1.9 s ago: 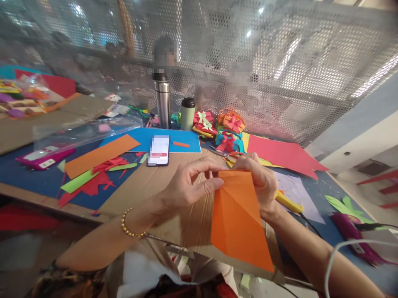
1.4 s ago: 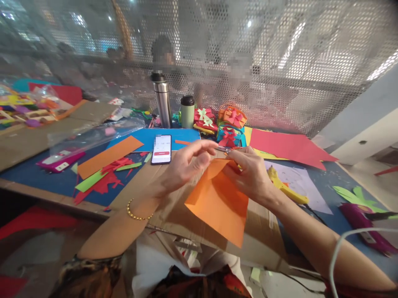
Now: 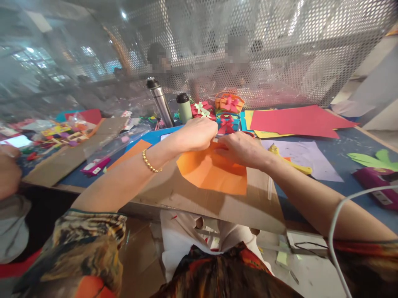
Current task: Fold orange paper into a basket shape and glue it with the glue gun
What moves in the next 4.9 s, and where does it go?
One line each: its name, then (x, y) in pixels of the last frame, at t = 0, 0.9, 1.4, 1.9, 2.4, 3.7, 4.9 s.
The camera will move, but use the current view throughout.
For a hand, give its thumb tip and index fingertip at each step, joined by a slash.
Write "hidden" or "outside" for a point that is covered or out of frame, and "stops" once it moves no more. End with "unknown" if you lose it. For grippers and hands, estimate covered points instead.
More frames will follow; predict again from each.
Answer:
creased orange paper sheet: (213, 171) (225, 179) (225, 181) (227, 184) (229, 181) (228, 185) (228, 188)
left hand: (203, 142)/(206, 148) (206, 159)/(198, 158) (206, 162)/(203, 155) (213, 162)/(202, 161) (205, 160)/(195, 157) (200, 163)/(194, 168) (204, 167)/(198, 173)
right hand: (221, 149)/(223, 152) (224, 160)/(232, 158) (226, 161)/(231, 163) (222, 164)/(231, 164) (224, 162)/(232, 166) (230, 159)/(232, 163) (230, 159)/(233, 165)

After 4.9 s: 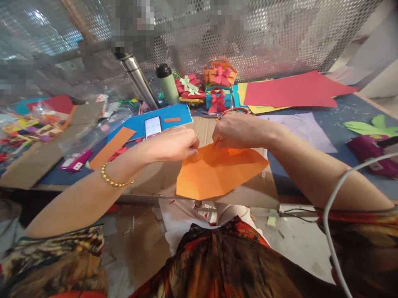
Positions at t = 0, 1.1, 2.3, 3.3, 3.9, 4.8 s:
creased orange paper sheet: (220, 171) (221, 173) (215, 172) (209, 137) (212, 139) (215, 152)
left hand: (193, 152)/(187, 159) (191, 155)/(182, 157) (184, 157)/(181, 158) (191, 135)/(185, 138) (195, 132)/(188, 140) (199, 142)/(208, 133)
right hand: (221, 140)/(225, 147) (206, 140)/(215, 149) unknown

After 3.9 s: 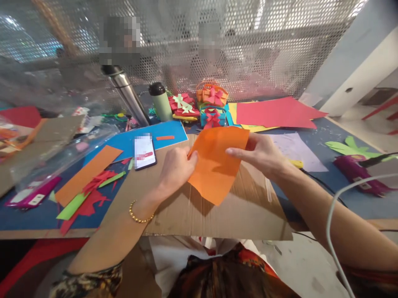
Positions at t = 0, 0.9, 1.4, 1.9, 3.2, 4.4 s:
creased orange paper sheet: (216, 162) (217, 175) (224, 187) (223, 178) (229, 189) (240, 204)
left hand: (195, 153)/(188, 163) (200, 163)/(208, 154) (199, 168)/(214, 159) (202, 168)/(207, 170) (215, 149)/(220, 166) (223, 174)/(215, 186)
right hand: (225, 148)/(223, 142) (222, 154)/(214, 151) (218, 165)/(211, 166) (222, 155)/(221, 155) (234, 160)/(224, 164) (218, 172)/(240, 178)

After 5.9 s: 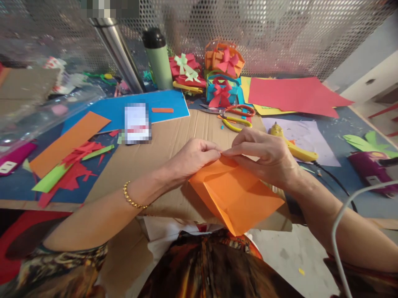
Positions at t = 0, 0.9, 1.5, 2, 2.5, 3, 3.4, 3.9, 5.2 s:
creased orange paper sheet: (235, 193) (230, 190) (235, 191) (238, 196) (236, 197) (233, 201) (233, 201) (234, 195) (235, 200)
left hand: (220, 158)/(219, 166) (224, 152)/(218, 165) (223, 150)/(213, 164) (223, 153)/(214, 167) (224, 156)/(218, 167) (224, 160)/(218, 170) (222, 158)/(215, 170) (225, 163)/(218, 168) (228, 158)/(210, 170)
right hand: (231, 152)/(222, 161) (233, 152)/(221, 162) (234, 145)/(228, 152) (227, 155)/(232, 163) (231, 144)/(237, 162) (226, 158)/(237, 168) (226, 160)/(237, 169) (228, 155)/(236, 166) (226, 157)/(235, 167)

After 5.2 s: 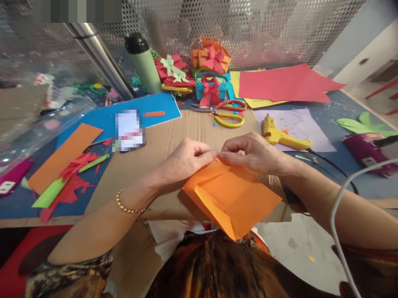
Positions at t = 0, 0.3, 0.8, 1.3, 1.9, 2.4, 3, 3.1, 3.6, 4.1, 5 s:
creased orange paper sheet: (231, 196) (230, 194) (229, 189) (231, 190) (234, 193) (231, 195) (234, 197) (233, 195) (234, 192) (235, 192) (239, 190)
left hand: (220, 156)/(204, 170) (217, 153)/(207, 168) (219, 151)/(203, 167) (218, 153)/(209, 165) (220, 144)/(210, 159) (218, 156)/(205, 165) (222, 159)/(211, 167) (219, 157)/(209, 166) (218, 155)/(208, 165) (219, 153)/(209, 164) (224, 157)/(203, 172)
right hand: (219, 154)/(229, 164) (217, 151)/(239, 160) (219, 152)/(227, 158) (226, 134)/(234, 157) (220, 154)/(235, 163) (220, 143)/(235, 161) (219, 150)/(237, 159) (220, 146)/(239, 158) (222, 159)/(224, 162) (216, 155)/(224, 161) (219, 152)/(231, 161)

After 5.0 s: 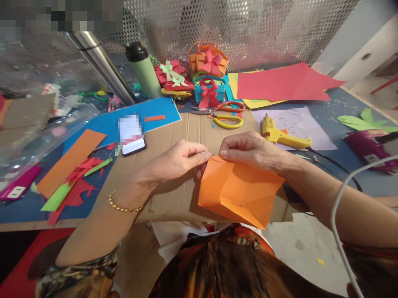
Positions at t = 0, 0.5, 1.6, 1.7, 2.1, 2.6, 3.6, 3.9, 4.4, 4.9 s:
creased orange paper sheet: (238, 190) (239, 193) (239, 204) (239, 204) (240, 206) (237, 203) (244, 208) (242, 206) (239, 199) (207, 134)
left hand: (222, 158)/(203, 173) (214, 167)/(208, 172) (217, 168)/(210, 176) (218, 168)/(210, 176) (219, 169)/(209, 177) (216, 170)/(208, 177) (219, 171)/(208, 180) (218, 169)/(210, 175) (217, 165)/(205, 171) (188, 124)/(184, 134)
right hand: (217, 154)/(230, 162) (218, 158)/(227, 166) (217, 156)/(227, 166) (216, 159)/(228, 169) (217, 164)/(224, 169) (217, 158)/(233, 169) (218, 167)/(228, 175) (217, 166)/(227, 173) (218, 156)/(231, 165) (232, 112)/(216, 112)

